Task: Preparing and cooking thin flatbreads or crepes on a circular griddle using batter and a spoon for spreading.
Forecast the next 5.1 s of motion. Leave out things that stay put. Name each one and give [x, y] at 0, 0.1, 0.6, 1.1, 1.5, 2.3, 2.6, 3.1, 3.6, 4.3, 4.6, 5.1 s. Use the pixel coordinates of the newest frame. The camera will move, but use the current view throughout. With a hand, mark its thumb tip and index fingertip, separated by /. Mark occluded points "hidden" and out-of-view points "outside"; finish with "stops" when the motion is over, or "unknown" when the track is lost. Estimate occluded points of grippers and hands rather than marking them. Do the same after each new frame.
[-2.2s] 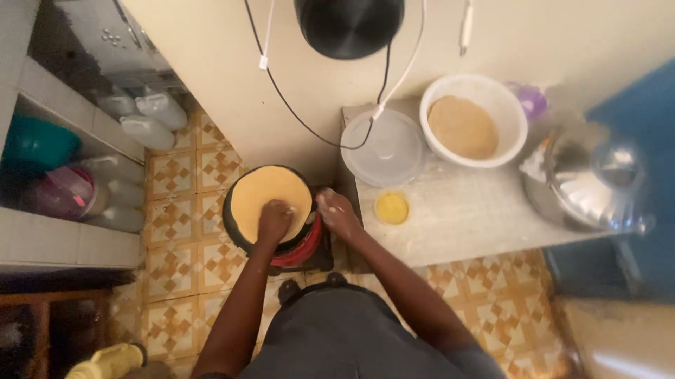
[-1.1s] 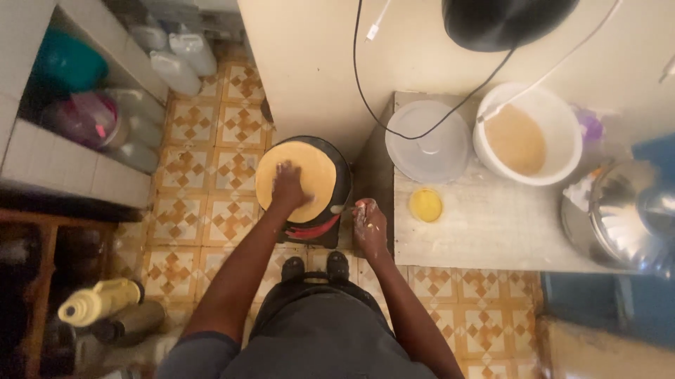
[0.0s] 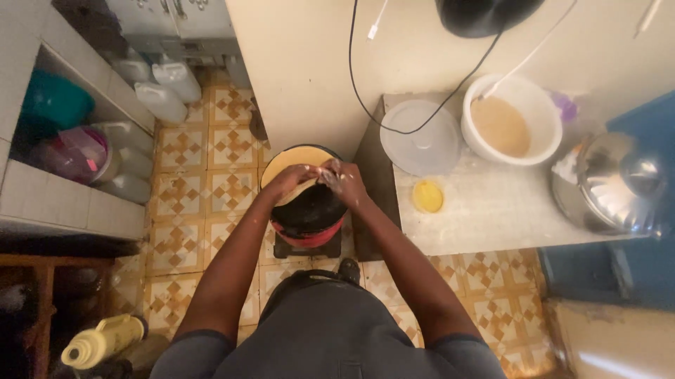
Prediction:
stack of round flatbreads: [294, 171] [294, 165] [306, 181] [305, 175] [305, 180] [305, 185] [302, 171] [307, 180] [313, 185] [302, 190] stops
metal spoon: [319, 179] [314, 170] [346, 187] [353, 197] [358, 197] hidden hidden hidden [403, 213] [443, 209] [443, 204] [370, 176]
left hand: [311, 163]/[324, 164] [307, 154]/[319, 154] [319, 180]/[298, 167] [303, 190]/[316, 177] [309, 189]/[309, 171] [311, 171]/[311, 168] [296, 182]/[294, 180] [320, 178]/[313, 174] [322, 191]/[313, 174] [319, 205]/[314, 183] [317, 206]/[316, 185] [307, 204]/[299, 187]
right hand: [322, 170]/[320, 171] [321, 159]/[323, 160] [344, 185]/[349, 185] [364, 185]/[364, 187] [365, 187]/[363, 191] [346, 177]/[339, 181] [286, 181]/[287, 181] [320, 201]/[322, 199] [432, 221]/[419, 220] [470, 225]/[463, 219] [472, 222]/[465, 215] [395, 179]/[387, 175]

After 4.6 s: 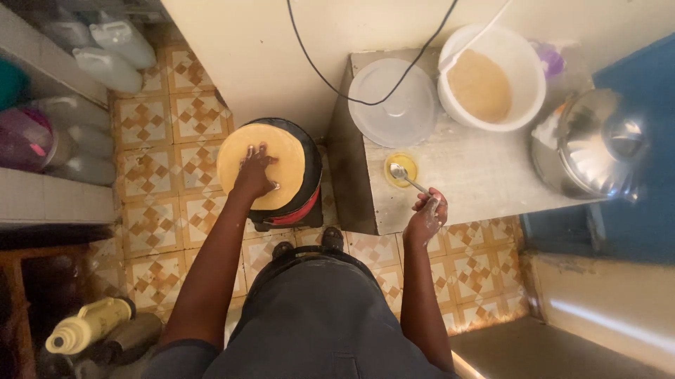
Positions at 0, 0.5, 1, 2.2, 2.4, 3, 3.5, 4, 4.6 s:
stack of round flatbreads: [260, 166] [260, 168] [257, 170] [252, 157] [269, 162] [269, 161] [267, 156] [257, 150] [270, 164]
metal spoon: [409, 180] [331, 153] [319, 155] hidden hidden [321, 184] [294, 165] [269, 148] [352, 204]
left hand: [278, 186]/[276, 163] [266, 187]/[256, 168] [254, 181]/[255, 168] [266, 165]/[263, 167] [284, 168]/[295, 161] [286, 187]/[271, 155] [290, 166]/[289, 166] [257, 120]/[271, 140] [289, 186]/[270, 148]
right hand: [438, 197]/[432, 191] [357, 155]/[349, 150] [337, 146]/[333, 145] [258, 166]/[265, 163] [290, 173]/[294, 168] [335, 169]/[331, 174] [318, 167]/[311, 172] [278, 120]/[286, 123] [383, 201]/[376, 203]

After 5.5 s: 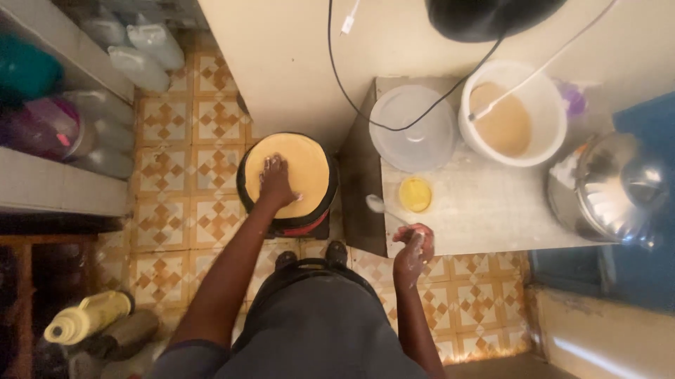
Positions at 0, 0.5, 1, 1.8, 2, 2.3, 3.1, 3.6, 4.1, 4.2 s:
stack of round flatbreads: [287, 175] [285, 176] [286, 168] [278, 161] [281, 164] [285, 167] [286, 168] [286, 183] [289, 179] [284, 182]
metal spoon: [386, 212] [393, 202] [345, 199] [300, 161] [309, 171] [319, 177] [162, 319] [172, 302] [155, 285] [158, 286]
left hand: [300, 195]/[283, 159] [294, 194]/[293, 165] [293, 190]/[300, 159] [275, 147]/[295, 158] [282, 155]/[299, 163] [297, 193]/[307, 204] [177, 323]/[187, 316] [184, 318]/[198, 309] [172, 306]/[182, 296] [175, 305]/[184, 295]
right hand: [422, 229]/[411, 226] [427, 224]/[417, 220] [368, 197]/[361, 201] [306, 145]/[311, 140] [311, 146]/[315, 145] [348, 180]/[339, 186] [266, 187]/[261, 160] [258, 187]/[262, 159] [259, 168]/[280, 149] [255, 171]/[274, 150]

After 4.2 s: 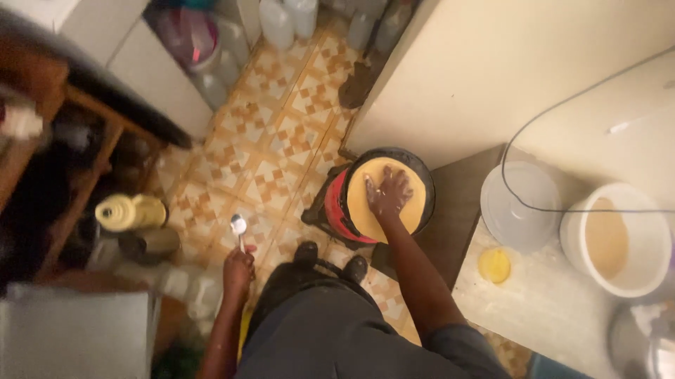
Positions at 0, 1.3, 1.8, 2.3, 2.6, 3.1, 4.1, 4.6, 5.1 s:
metal spoon: [239, 232] [244, 250] [250, 250] [247, 260] [254, 261] [252, 263] [247, 261] [243, 263] [357, 238]
left hand: [245, 256]/[255, 251] [255, 271]/[262, 268] [261, 273]/[268, 269] [257, 280]/[264, 277] [264, 283]/[271, 280] [263, 284]/[271, 280] [256, 284]/[266, 282] [252, 284]/[262, 282] [353, 236]/[363, 231]
right hand: [368, 176]/[390, 166] [369, 188]/[385, 167] [377, 181]/[399, 168] [378, 187]/[407, 174] [364, 196]/[365, 169] [380, 176]/[405, 164] [377, 176]/[397, 163] [373, 181]/[390, 169] [372, 238]/[359, 234]

